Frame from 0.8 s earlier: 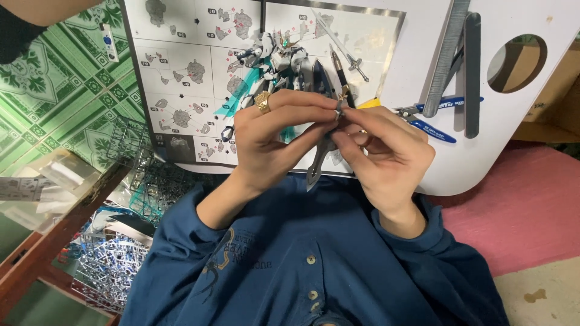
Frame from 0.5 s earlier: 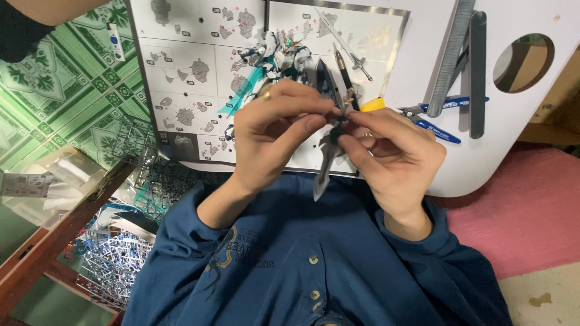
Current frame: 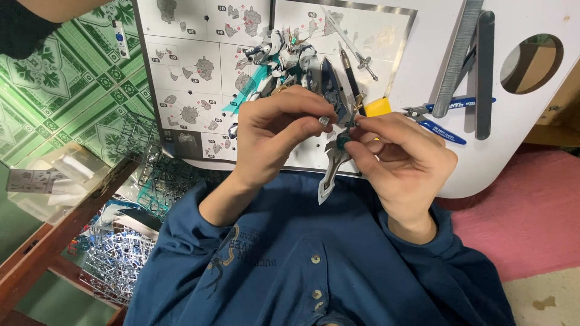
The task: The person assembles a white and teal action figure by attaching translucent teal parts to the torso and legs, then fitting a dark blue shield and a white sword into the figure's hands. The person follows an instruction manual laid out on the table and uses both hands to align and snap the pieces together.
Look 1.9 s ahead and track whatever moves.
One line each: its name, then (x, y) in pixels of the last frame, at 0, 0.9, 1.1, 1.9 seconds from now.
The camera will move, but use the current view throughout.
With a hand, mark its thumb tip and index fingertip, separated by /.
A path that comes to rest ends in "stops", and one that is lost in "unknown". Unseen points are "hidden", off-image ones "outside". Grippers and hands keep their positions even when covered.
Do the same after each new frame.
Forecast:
tiny gray plastic part: (324, 120) (343, 124) stops
left hand: (320, 126)/(325, 112) (336, 141)/(339, 131) (337, 138)/(339, 122) (336, 137)/(335, 125)
right hand: (348, 149)/(360, 120) (344, 149)/(353, 122) (343, 147)/(352, 121) (340, 148)/(347, 123)

